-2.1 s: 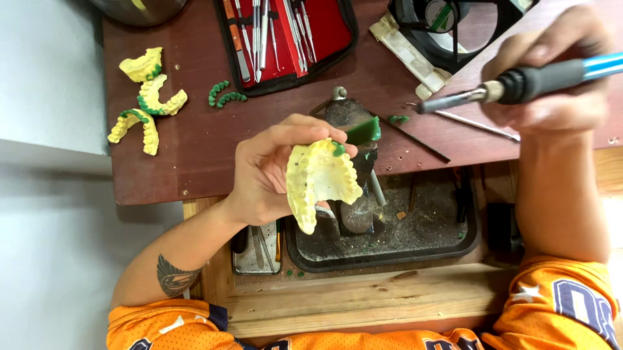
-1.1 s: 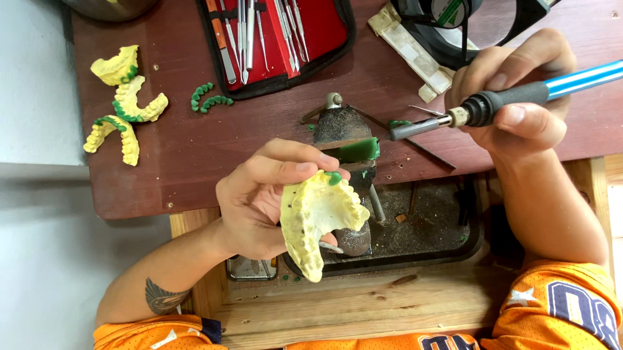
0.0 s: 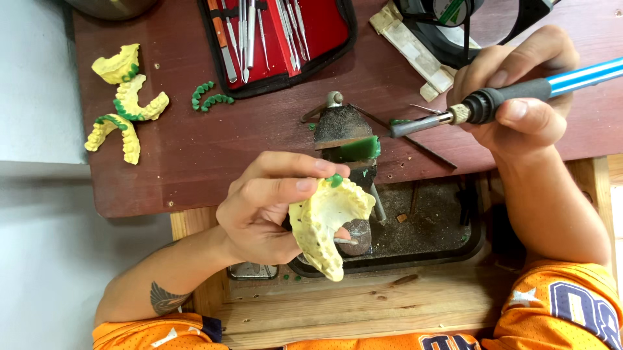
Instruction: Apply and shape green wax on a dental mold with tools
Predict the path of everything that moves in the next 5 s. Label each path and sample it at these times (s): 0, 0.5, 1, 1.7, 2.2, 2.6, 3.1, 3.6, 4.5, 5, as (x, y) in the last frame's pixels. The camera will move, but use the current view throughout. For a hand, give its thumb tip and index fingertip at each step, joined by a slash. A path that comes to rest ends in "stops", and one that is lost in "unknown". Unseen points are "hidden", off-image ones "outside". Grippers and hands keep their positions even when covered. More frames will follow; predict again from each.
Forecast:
blue and black soldering iron: (516, 95) (516, 94) (516, 93) (476, 155) (467, 154) stops
left hand: (342, 238)/(309, 186) (346, 237)/(313, 187) (343, 238)/(307, 187) (340, 235)/(294, 194) stops
right hand: (507, 109)/(507, 80) (507, 108)/(506, 79) (507, 107)/(507, 79) (468, 178)/(470, 145) (463, 177)/(466, 137) (462, 176)/(467, 134) (461, 175)/(466, 135) (463, 176)/(469, 136) (463, 172)/(469, 134) (461, 171)/(465, 135)

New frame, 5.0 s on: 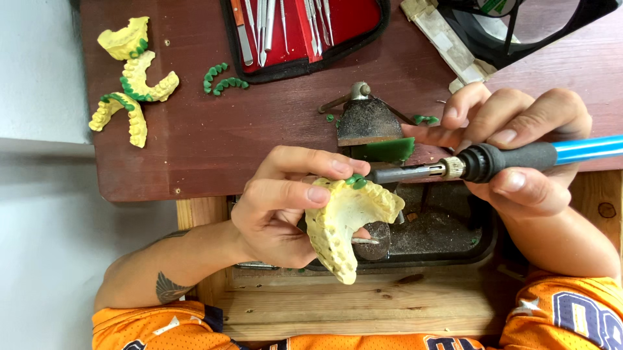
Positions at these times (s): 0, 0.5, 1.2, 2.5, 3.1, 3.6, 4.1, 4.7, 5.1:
yellow dental mold with a small green wax patch: (348, 220) (347, 220) (347, 221) (317, 192) (302, 212) (342, 194) (328, 220) (310, 218) (329, 236)
blue and black soldering iron: (509, 159) (510, 158) (510, 153) (552, 100) (551, 99) (549, 98) (551, 98) (572, 117) (521, 195)
left hand: (361, 236)/(319, 200) (360, 237)/(317, 200) (362, 237)/(318, 201) (309, 227)/(295, 113) (310, 256)/(279, 169) (319, 221)/(287, 162) (307, 232)/(292, 191) (325, 240)/(306, 198) (355, 257)/(328, 222)
right hand: (502, 182)/(512, 142) (503, 180)/(509, 139) (503, 174)/(510, 136) (560, 109)/(550, 85) (560, 105)/(550, 84) (560, 103)/(548, 83) (559, 103)/(549, 83) (574, 127)/(555, 96) (524, 218)/(514, 175)

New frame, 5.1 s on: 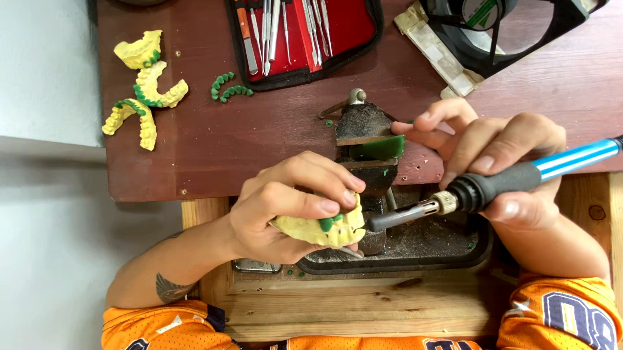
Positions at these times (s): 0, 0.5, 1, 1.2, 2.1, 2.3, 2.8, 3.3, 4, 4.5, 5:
yellow dental mold with a small green wax patch: (326, 225) (327, 228) (326, 229) (327, 228) (327, 229) (327, 229) (327, 229) (328, 230) (328, 230) (325, 208) (330, 194)
blue and black soldering iron: (499, 186) (493, 186) (491, 186) (491, 186) (491, 184) (489, 185) (491, 183) (492, 182) (489, 181) (542, 114) (530, 107)
left hand: (350, 246)/(325, 210) (340, 236)/(341, 211) (339, 236)/(337, 213) (338, 235)/(337, 213) (333, 235)/(336, 213) (334, 236)/(336, 213) (336, 236)/(337, 212) (332, 238)/(338, 215) (336, 238)/(339, 216) (338, 234)/(321, 222) (338, 197)/(335, 200)
right hand: (503, 207)/(493, 168) (490, 208)/(482, 173) (487, 209)/(479, 173) (488, 213)/(478, 174) (488, 209)/(482, 171) (487, 208)/(478, 173) (488, 206)/(481, 172) (487, 206)/(480, 171) (484, 204)/(477, 170) (550, 129)/(543, 101) (540, 112)/(533, 88)

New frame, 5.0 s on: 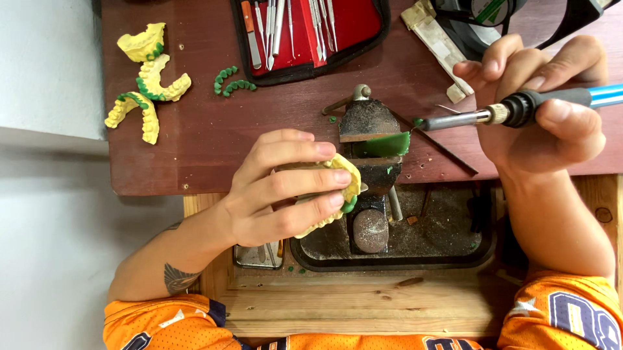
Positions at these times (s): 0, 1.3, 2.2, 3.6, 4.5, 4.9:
blue and black soldering iron: (540, 106) (539, 106) (512, 168) (484, 180) stops
left hand: (341, 196)/(337, 198) (342, 198)/(341, 202) (334, 184)/(331, 200) (330, 181)/(316, 201) stops
right hand: (550, 111)/(544, 87) (548, 110)/(542, 88) (523, 185)/(513, 151) (478, 203)/(475, 170) stops

